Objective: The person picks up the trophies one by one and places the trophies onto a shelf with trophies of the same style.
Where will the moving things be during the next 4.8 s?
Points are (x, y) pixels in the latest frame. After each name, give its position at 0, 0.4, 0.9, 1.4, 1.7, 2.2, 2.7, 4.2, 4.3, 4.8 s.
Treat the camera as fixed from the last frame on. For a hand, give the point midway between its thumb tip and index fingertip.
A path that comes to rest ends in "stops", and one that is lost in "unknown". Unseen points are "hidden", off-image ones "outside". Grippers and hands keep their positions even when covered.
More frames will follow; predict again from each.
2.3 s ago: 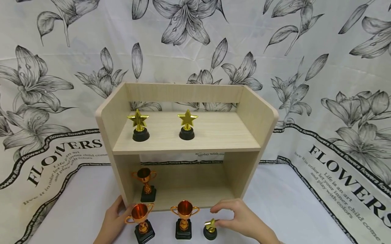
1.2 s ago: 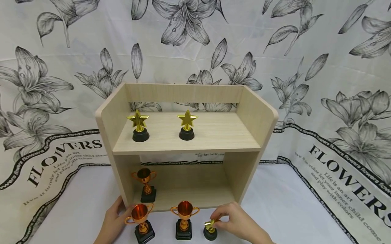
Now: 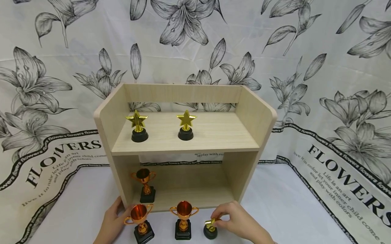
gold star trophy with black base: (210, 228) (210, 227) (211, 227) (212, 226) (213, 225) (214, 224) (215, 223) (218, 219) stops
right hand: (218, 222) (218, 221) (218, 220) (220, 219) (220, 218) (222, 216) (223, 216) (226, 212) stops

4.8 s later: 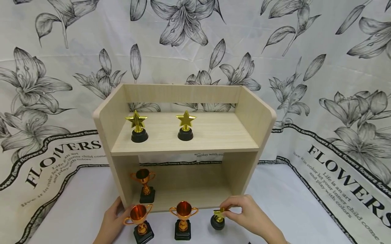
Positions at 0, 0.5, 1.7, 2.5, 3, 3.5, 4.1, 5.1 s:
gold star trophy with black base: (218, 219) (218, 218) (218, 216) (219, 214) (219, 211) (219, 210) (220, 208) (224, 205)
right hand: (226, 211) (226, 210) (226, 207) (227, 204) (227, 202) (227, 200) (229, 198) (231, 193)

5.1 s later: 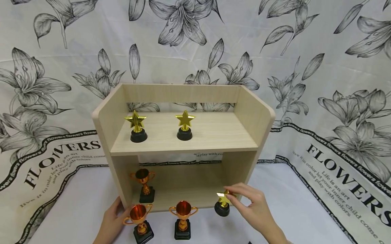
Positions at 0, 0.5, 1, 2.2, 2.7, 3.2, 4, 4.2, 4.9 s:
gold star trophy with black base: (223, 204) (224, 202) (224, 200) (224, 198) (224, 198) (224, 197) stops
right hand: (231, 193) (232, 191) (233, 190) (233, 187) (233, 187) (233, 186) stops

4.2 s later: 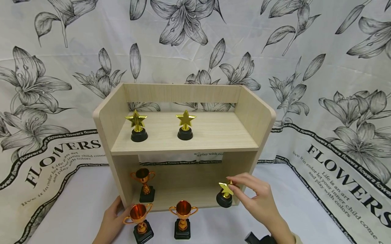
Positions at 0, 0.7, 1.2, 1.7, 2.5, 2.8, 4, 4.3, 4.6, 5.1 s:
gold star trophy with black base: (225, 195) (225, 194) (226, 193) (226, 193) (226, 191) (226, 190) (228, 187) (228, 186) (228, 184) (229, 183)
right hand: (234, 183) (234, 183) (235, 182) (235, 181) (235, 180) (234, 180) (236, 176) (236, 175) (237, 173) (237, 171)

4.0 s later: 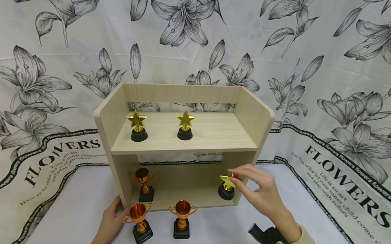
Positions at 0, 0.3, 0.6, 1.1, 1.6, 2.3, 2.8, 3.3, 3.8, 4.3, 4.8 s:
gold star trophy with black base: (227, 186) (227, 186) (227, 184) (229, 182) (228, 181) (229, 179) (229, 177) (229, 172) (230, 170) (230, 165) (230, 161)
right hand: (235, 176) (236, 175) (236, 173) (237, 171) (236, 170) (236, 168) (237, 166) (238, 162) (240, 158) (241, 154) (242, 149)

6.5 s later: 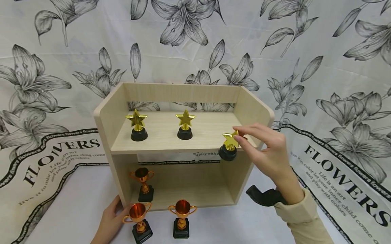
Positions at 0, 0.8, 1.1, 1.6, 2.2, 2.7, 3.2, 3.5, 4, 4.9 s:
gold star trophy with black base: (229, 146) (228, 138) (227, 134) (226, 132) (227, 129) stops
right hand: (241, 135) (239, 127) (237, 123) (236, 119) (236, 116) (236, 114) unknown

